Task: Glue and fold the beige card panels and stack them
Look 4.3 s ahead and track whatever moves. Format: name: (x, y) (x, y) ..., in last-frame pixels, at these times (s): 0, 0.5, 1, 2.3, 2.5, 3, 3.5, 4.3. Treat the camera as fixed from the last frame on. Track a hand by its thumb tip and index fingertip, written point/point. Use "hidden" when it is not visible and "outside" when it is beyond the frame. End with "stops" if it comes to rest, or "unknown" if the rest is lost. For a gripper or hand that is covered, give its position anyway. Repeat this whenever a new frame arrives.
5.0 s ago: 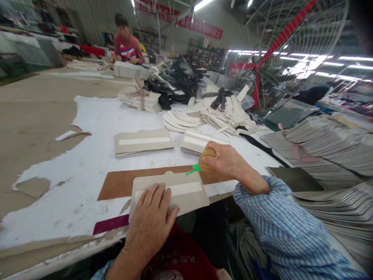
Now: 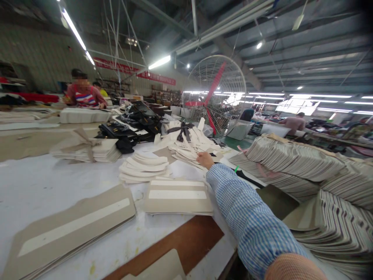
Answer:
beige card panel: (159, 269) (159, 269) (159, 269) outside outside outside outside outside

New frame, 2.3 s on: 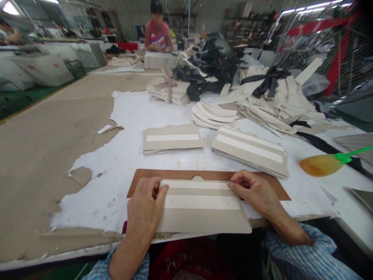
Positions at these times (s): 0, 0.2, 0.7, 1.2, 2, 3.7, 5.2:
beige card panel: (200, 206) (201, 207) (194, 207) (193, 207) (194, 201) (244, 145) (252, 144)
beige card panel: (172, 138) (172, 138) (172, 138) (172, 138) (172, 138) (172, 138) (198, 196)
long white strip: (195, 184) (196, 185) (193, 183) (192, 184) (190, 182) (255, 135) (255, 135)
left hand: (163, 185)/(160, 183) (163, 185)/(162, 184) (164, 184)/(163, 182) (164, 184)/(162, 182) (192, 202)/(189, 187) unknown
right hand: (229, 184)/(232, 184) (229, 183)/(233, 183) (230, 182)/(232, 182) (230, 183)/(233, 187) (215, 195)/(205, 190) (281, 141)/(295, 133) (225, 217)/(215, 210)

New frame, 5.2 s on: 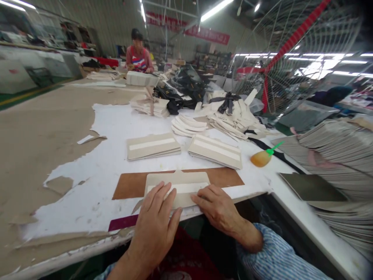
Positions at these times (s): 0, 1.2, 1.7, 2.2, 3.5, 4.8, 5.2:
glue squeeze bottle with green nozzle: (262, 158) (266, 147) (252, 148) (215, 162) (167, 167) (166, 164) (178, 162)
beige card panel: (178, 189) (208, 170) (208, 170) (181, 186) (182, 193) stops
right hand: (200, 203)/(192, 199) (258, 148)/(265, 145) (265, 142)/(244, 142) (213, 170)/(215, 158) (163, 171)/(166, 164) (165, 164)/(166, 159) (175, 163)/(178, 160)

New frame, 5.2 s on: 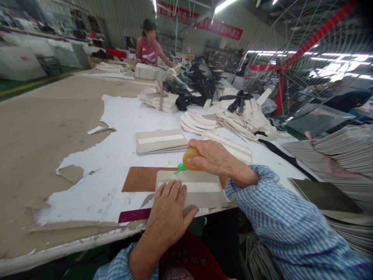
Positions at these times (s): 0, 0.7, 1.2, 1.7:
glue squeeze bottle with green nozzle: (191, 159) (208, 159) (228, 162) (241, 164)
right hand: (187, 160)/(189, 156) (207, 160)/(208, 157) (231, 161)/(230, 159) (245, 164)/(242, 161)

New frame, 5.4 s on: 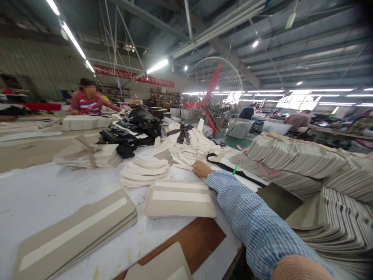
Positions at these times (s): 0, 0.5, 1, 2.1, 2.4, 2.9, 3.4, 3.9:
beige card panel: (163, 266) (163, 266) (163, 266) outside outside outside outside outside
long white strip: hidden (191, 156) (144, 257) outside outside outside outside outside

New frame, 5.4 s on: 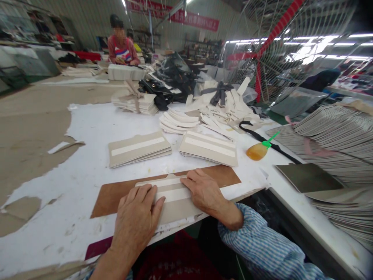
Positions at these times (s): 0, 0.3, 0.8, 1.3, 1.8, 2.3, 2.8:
beige card panel: (172, 198) (174, 197) (172, 199) (189, 162) (210, 149) stops
long white strip: (166, 183) (170, 181) (169, 182) (189, 144) (212, 141) stops
left hand: (159, 198)/(156, 188) (158, 197)/(155, 189) (153, 208)/(141, 184) (131, 209)/(116, 187) (135, 208)/(123, 190) (141, 209)/(129, 192) (144, 209)/(132, 193)
right hand: (188, 185)/(182, 184) (206, 181)/(197, 181) (201, 182)/(204, 170) (229, 147)/(223, 147) (187, 151)/(184, 141) (153, 154)/(155, 155) (151, 153)/(153, 154)

